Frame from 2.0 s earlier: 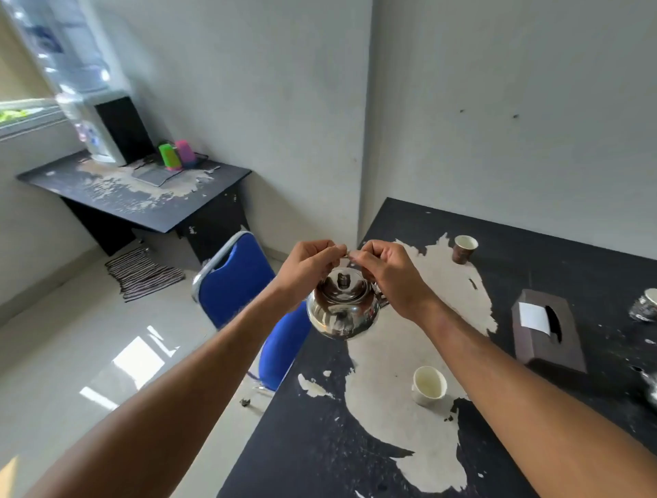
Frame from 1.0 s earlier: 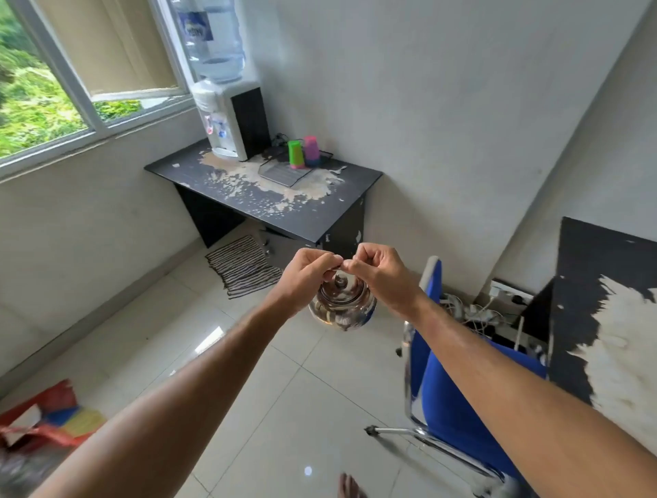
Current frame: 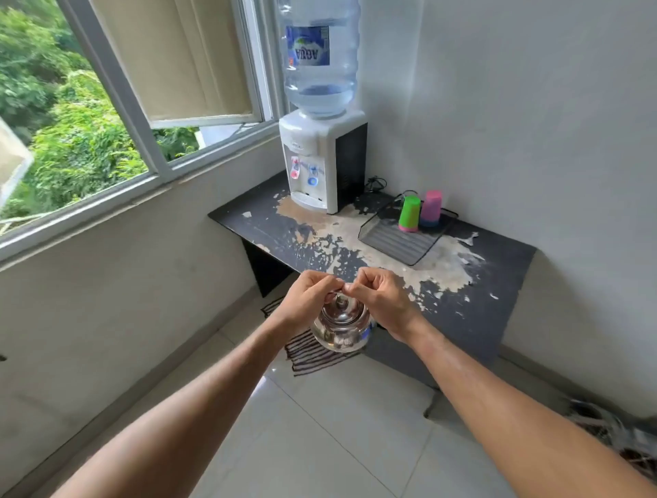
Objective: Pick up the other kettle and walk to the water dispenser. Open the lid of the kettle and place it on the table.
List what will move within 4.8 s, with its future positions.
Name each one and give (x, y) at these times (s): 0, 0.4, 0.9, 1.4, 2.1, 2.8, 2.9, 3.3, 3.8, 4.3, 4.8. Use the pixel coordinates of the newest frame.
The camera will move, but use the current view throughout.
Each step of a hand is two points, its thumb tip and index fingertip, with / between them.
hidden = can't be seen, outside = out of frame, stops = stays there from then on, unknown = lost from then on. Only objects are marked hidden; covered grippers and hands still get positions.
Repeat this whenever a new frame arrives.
stainless steel kettle: (342, 324) (288, 257) (283, 198) (284, 192) (285, 201) (287, 206) (288, 208) (287, 207) (290, 207) stops
round steel kettle lid: (342, 307) (282, 235) (277, 179) (280, 174) (282, 187) (285, 194) (285, 194) (287, 196) (299, 188) (320, 212) (318, 219)
left hand: (343, 280)/(336, 303) (294, 225)/(286, 240) (287, 178)/(282, 188) (288, 178)/(281, 184) (288, 191)/(283, 202) (283, 211)/(295, 199) (282, 213)/(295, 199) (285, 211)/(296, 202) (287, 210)/(298, 200) (284, 219)/(302, 203) (284, 220)/(302, 204)
right hand: (342, 286)/(358, 296) (294, 228)/(303, 236) (289, 183)/(293, 187) (291, 184)/(294, 187) (290, 199)/(290, 201) (286, 211)/(288, 210) (289, 207)/(292, 206) (290, 206)/(296, 206) (305, 198)/(310, 199) (327, 223)/(331, 221) (324, 230)/(329, 228)

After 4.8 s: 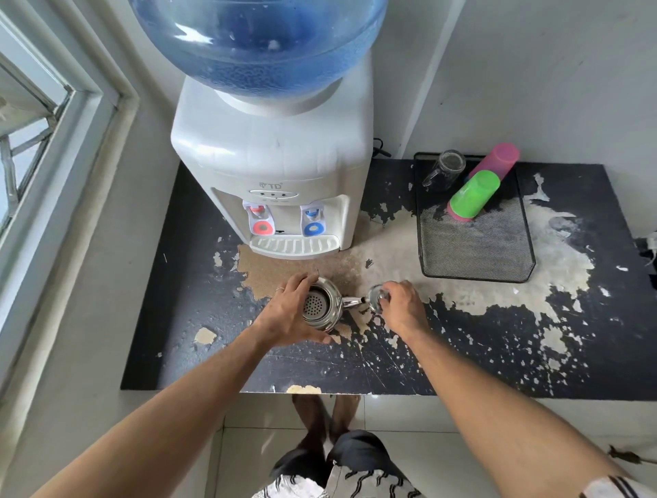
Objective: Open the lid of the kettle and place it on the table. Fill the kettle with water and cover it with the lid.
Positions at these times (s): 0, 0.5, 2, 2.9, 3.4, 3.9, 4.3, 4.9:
stainless steel kettle: (317, 306) (313, 306) (312, 255) (306, 253) stops
left hand: (331, 343)/(313, 274) (310, 316)/(276, 290) (295, 235)/(305, 247) (290, 234)/(297, 244) stops
right hand: (384, 300)/(383, 289) (330, 304)/(339, 280) (328, 225)/(329, 218) (322, 214)/(326, 216) (323, 215)/(326, 216) (323, 215)/(326, 220) stops

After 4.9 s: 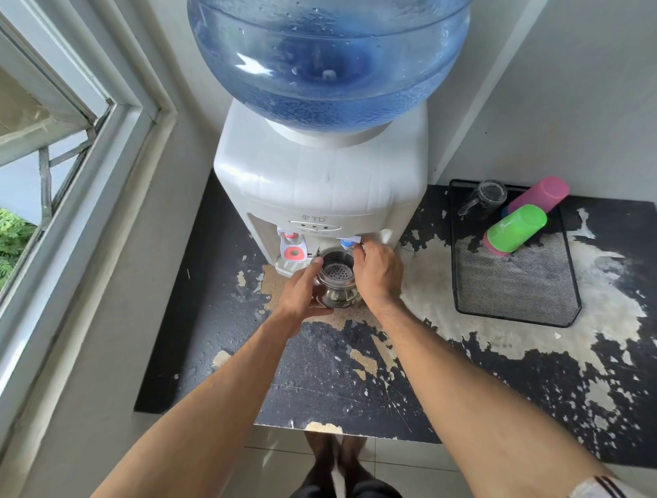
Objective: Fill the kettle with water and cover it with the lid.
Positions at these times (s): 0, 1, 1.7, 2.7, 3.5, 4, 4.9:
stainless steel kettle: (337, 280) (337, 281) (338, 281) (345, 317) (349, 329) (344, 330) (344, 335)
round steel kettle lid: (405, 339) (405, 339) (405, 339) (405, 339) (407, 314) (353, 323) (348, 331)
left hand: (320, 259)/(328, 270) (327, 264)/(326, 276) (327, 265)/(326, 274) (329, 319)/(333, 317) (337, 341)/(335, 328) (349, 357)/(324, 299) (353, 370)/(340, 309)
right hand: (358, 243)/(360, 254) (358, 243)/(360, 249) (358, 243)/(359, 250) (397, 300)/(396, 297) (413, 316)/(413, 306) (361, 324)/(355, 312) (349, 340)/(351, 314)

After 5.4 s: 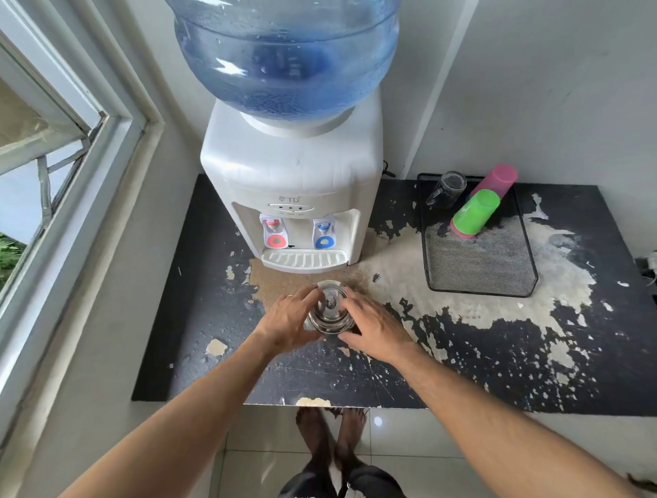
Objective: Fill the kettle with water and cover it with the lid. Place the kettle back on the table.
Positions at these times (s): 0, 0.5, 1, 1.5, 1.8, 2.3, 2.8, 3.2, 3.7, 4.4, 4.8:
stainless steel kettle: (328, 311) (328, 309) (326, 308) (329, 312) (330, 313) (386, 321) (601, 431) outside outside outside outside
round steel kettle lid: (330, 305) (329, 302) (330, 301) (330, 304) (332, 304) (393, 312) (637, 430) outside outside outside outside
left hand: (323, 337)/(323, 299) (321, 337)/(328, 309) (331, 327)/(322, 294) (324, 296)/(321, 298) (328, 295)/(327, 302) (391, 286)/(383, 303) (617, 391)/(604, 404) outside outside outside outside
right hand: (341, 334)/(341, 302) (343, 333)/(338, 315) (341, 325)/(347, 321) (346, 302)/(346, 299) (340, 302)/(341, 299) (404, 295)/(405, 313) (642, 403)/(635, 424) outside outside outside outside

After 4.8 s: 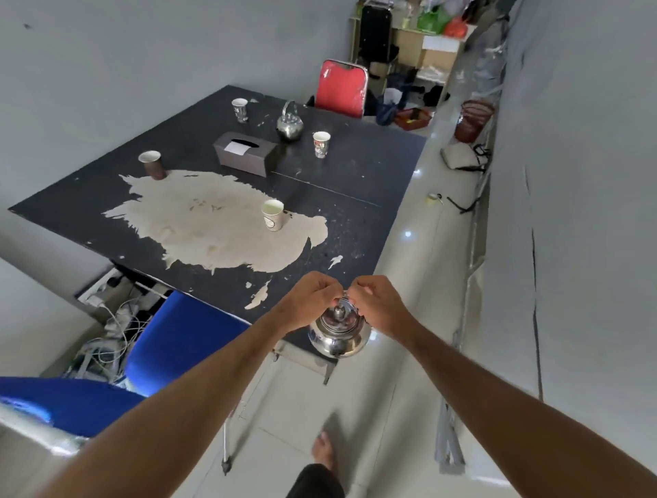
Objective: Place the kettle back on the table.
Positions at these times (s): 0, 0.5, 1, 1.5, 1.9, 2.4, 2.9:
stainless steel kettle: (339, 328) (337, 222) (294, 166) (247, 145) (218, 161) (210, 177) (211, 178)
round steel kettle lid: (340, 313) (334, 214) (288, 158) (241, 139) (212, 157) (205, 174) (205, 174)
left hand: (339, 290)/(328, 305) (328, 202)/(323, 206) (278, 145)/(281, 155) (228, 128)/(231, 135) (200, 150)/(204, 152) (194, 167)/(197, 169) (194, 163)/(199, 173)
right hand: (353, 292)/(362, 308) (337, 198)/(349, 206) (280, 145)/(296, 147) (228, 127)/(244, 127) (203, 149)/(216, 156) (198, 169)/(209, 167) (199, 166)/(200, 169)

